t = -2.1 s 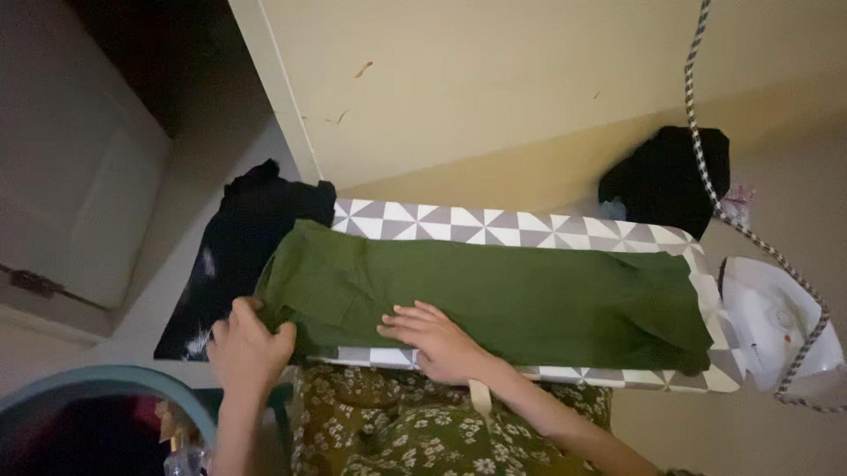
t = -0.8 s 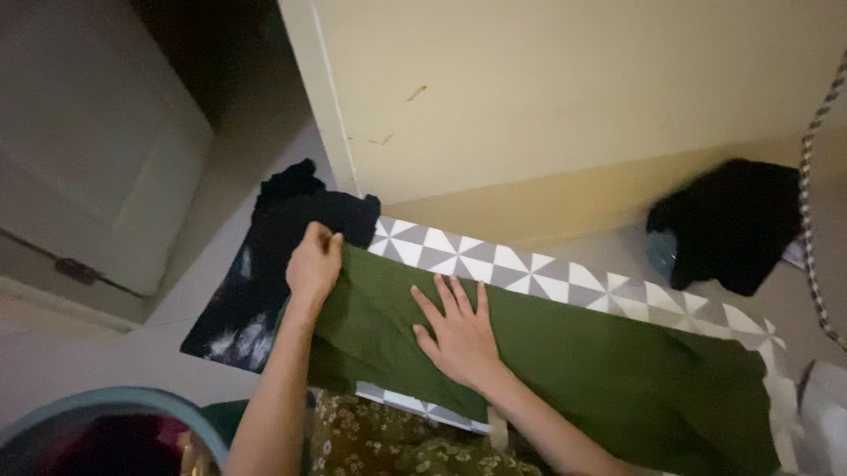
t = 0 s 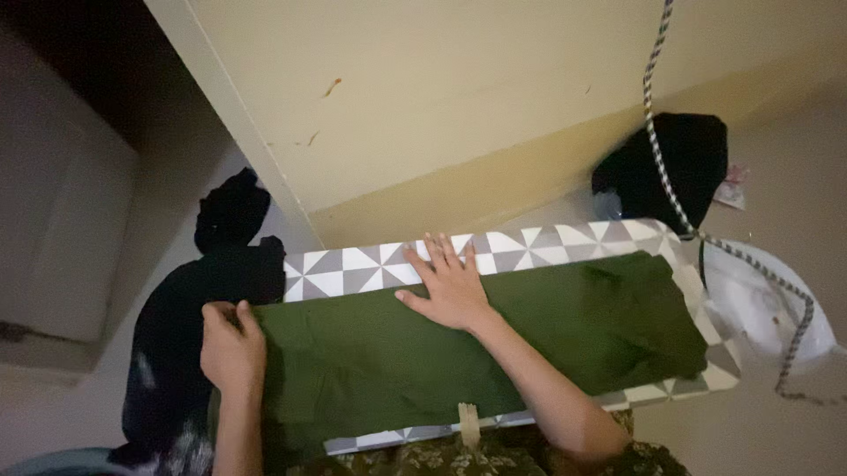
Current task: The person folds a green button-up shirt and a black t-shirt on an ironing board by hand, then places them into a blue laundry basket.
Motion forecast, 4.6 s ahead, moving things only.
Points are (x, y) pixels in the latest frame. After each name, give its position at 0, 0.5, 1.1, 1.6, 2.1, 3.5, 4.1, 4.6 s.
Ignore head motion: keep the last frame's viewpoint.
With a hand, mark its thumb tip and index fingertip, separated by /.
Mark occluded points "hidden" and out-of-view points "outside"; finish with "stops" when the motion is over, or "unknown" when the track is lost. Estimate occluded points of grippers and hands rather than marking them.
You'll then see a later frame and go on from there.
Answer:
green button-up shirt: (466, 346) (463, 346) (445, 329) (470, 323) (453, 320) (460, 328) (428, 335) (440, 349)
left hand: (245, 304)/(230, 309) (240, 294)/(224, 298) (529, 383)/(530, 330) (517, 331)/(516, 315) (487, 314)/(511, 307) (468, 350)/(462, 306) (339, 308)/(321, 288) (310, 301)/(283, 294)
right hand: (401, 295)/(409, 246) (417, 299)/(422, 260) (636, 346)/(629, 330) (597, 358)/(603, 321) (617, 306)/(617, 292) (507, 304)/(511, 267) (441, 340)/(456, 280) (393, 353)/(393, 297)

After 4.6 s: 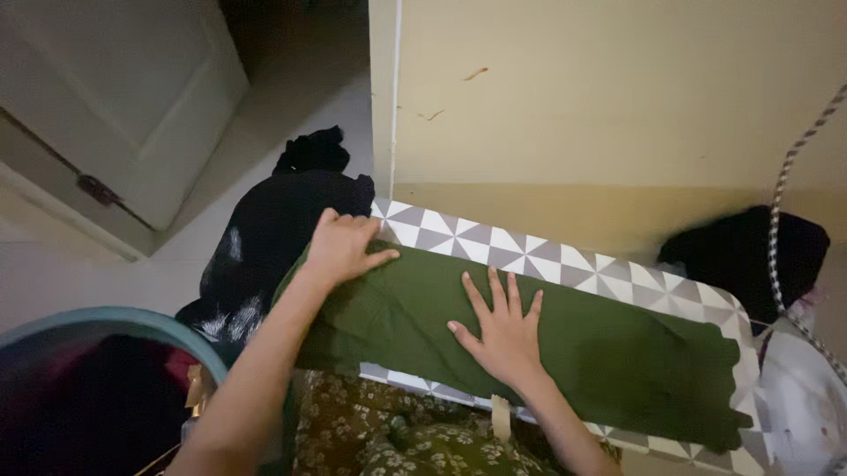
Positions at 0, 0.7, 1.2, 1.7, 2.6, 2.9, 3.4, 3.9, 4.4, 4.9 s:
green button-up shirt: (496, 337) (484, 343) (467, 340) (475, 333) (491, 328) (486, 317) (494, 314) (504, 315) (477, 316) (441, 291)
left hand: (390, 251)/(368, 236) (357, 242)/(336, 249) (337, 231)/(313, 218) (335, 239)/(321, 202) (336, 235)/(315, 214) (445, 270)/(437, 236) (490, 305)/(486, 257) (538, 316)/(530, 270) (577, 366)/(581, 320) (470, 250)/(509, 243)
right hand: (451, 325)/(467, 274) (380, 310)/(379, 273) (388, 325)/(385, 284) (408, 315)/(415, 270) (417, 311)/(425, 267) (484, 300)/(486, 265) (611, 316)/(645, 293) (692, 352)/(719, 335) (671, 363)/(684, 341) (549, 301)/(536, 249)

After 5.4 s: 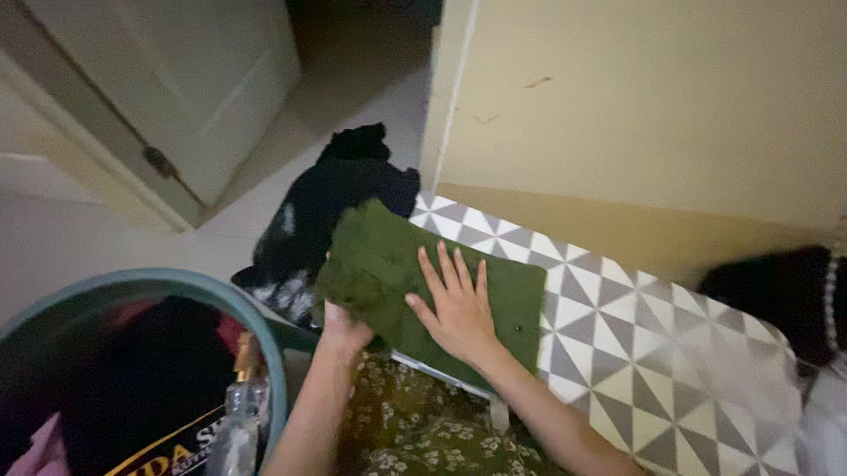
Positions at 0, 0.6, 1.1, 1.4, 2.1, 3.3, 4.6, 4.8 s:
green button-up shirt: (434, 294) (447, 308) (576, 312) (568, 305) (563, 304) (559, 319) (592, 321) (589, 321)
left hand: (328, 258)/(375, 242) (385, 293)/(370, 236) (523, 296)/(498, 269) (502, 316)/(481, 315) (494, 309)/(487, 319) (516, 264)/(498, 268) (588, 304)/(581, 265) (571, 369)/(564, 305)
right hand: (409, 296)/(424, 247) (491, 284)/(514, 264) (644, 336)/(646, 340) (614, 372)/(619, 373) (604, 374)/(599, 373) (640, 327)/(633, 328) (594, 269)/(602, 237) (567, 274)/(560, 238)

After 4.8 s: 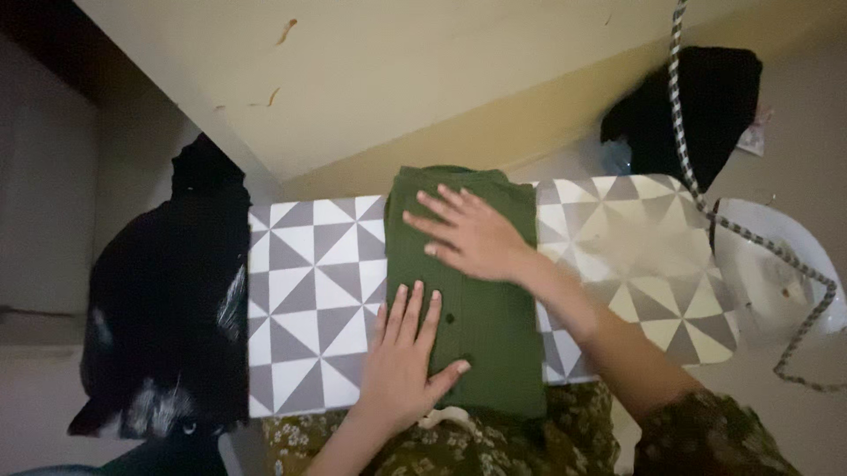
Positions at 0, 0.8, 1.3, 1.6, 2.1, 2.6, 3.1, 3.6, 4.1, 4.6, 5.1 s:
green button-up shirt: (464, 294) (466, 307) (452, 289) (477, 221) (486, 218) (525, 278) (481, 280) (468, 280) stops
left hand: (463, 354)/(432, 290) (485, 392)/(472, 321) (453, 240)/(431, 201) (471, 270)/(511, 219) (527, 314)/(539, 287) (490, 401)/(543, 354) (381, 339)/(435, 318) (381, 345)/(379, 310) (354, 334)/(357, 315) (438, 359)/(456, 357) (454, 333)/(463, 333)
right hand: (429, 251)/(406, 217) (410, 252)/(400, 208) (450, 242)/(476, 198) (554, 209)/(500, 184) (521, 240)/(523, 211) (649, 239)/(607, 209) (603, 323)/(615, 303) (542, 326)/(547, 309) (543, 284)/(542, 280) (537, 314)/(518, 268) (522, 326)/(527, 276)

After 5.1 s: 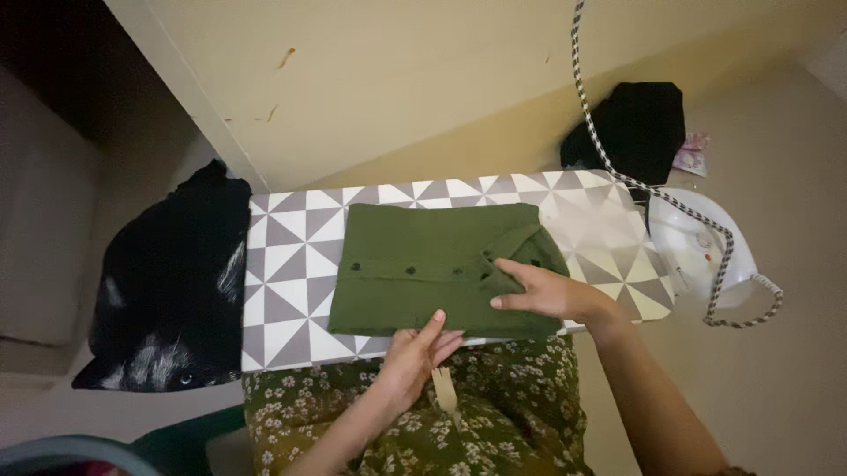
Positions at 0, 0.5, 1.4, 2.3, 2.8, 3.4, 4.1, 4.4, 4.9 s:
green button-up shirt: (446, 271) (446, 272) (448, 267) (444, 273) (448, 278) (441, 299) (443, 306) stops
left hand: (439, 313)/(447, 319) (437, 314)/(440, 323) (390, 313)/(382, 308) (351, 350)/(327, 337) (376, 272)/(344, 238) (359, 292)/(336, 266) (422, 240)/(413, 238) (422, 240)/(403, 237) (414, 243)/(399, 240)
right hand: (498, 303)/(501, 264) (503, 319)/(509, 268) (519, 323)/(474, 294) (511, 341)/(473, 306) (444, 289)/(444, 249) (472, 276)/(476, 247) (498, 213)/(506, 229) (494, 237)/(500, 239) (491, 246)/(500, 239)

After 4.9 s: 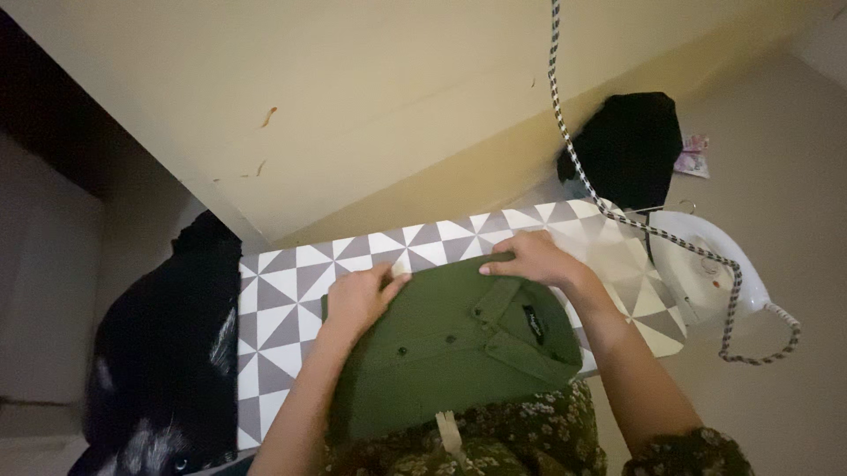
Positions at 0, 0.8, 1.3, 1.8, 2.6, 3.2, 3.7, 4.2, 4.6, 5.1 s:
green button-up shirt: (447, 344) (441, 341) (440, 341) (436, 334) (372, 321) (386, 338) stops
black printed t-shirt: (165, 360) (165, 360) (165, 360) (165, 360) (165, 360) (171, 371) (192, 355) (215, 347) (198, 358) (208, 375)
left hand: (408, 278)/(393, 275) (393, 303)/(383, 285) (386, 318)/(364, 278) (342, 329)/(307, 311) (292, 355)/(266, 349) (245, 376)/(208, 357) (252, 382)/(212, 363) (211, 386)/(171, 367) (215, 391)/(163, 377) (207, 403)/(170, 410)
right hand: (487, 274)/(496, 264) (447, 286)/(447, 251) (415, 322)/(424, 271) (505, 288)/(522, 254) (478, 243)/(460, 248) (298, 287)/(295, 272) (262, 287)/(279, 286) (299, 286)/(309, 278) (271, 298)/(266, 241) (219, 341)/(207, 296)

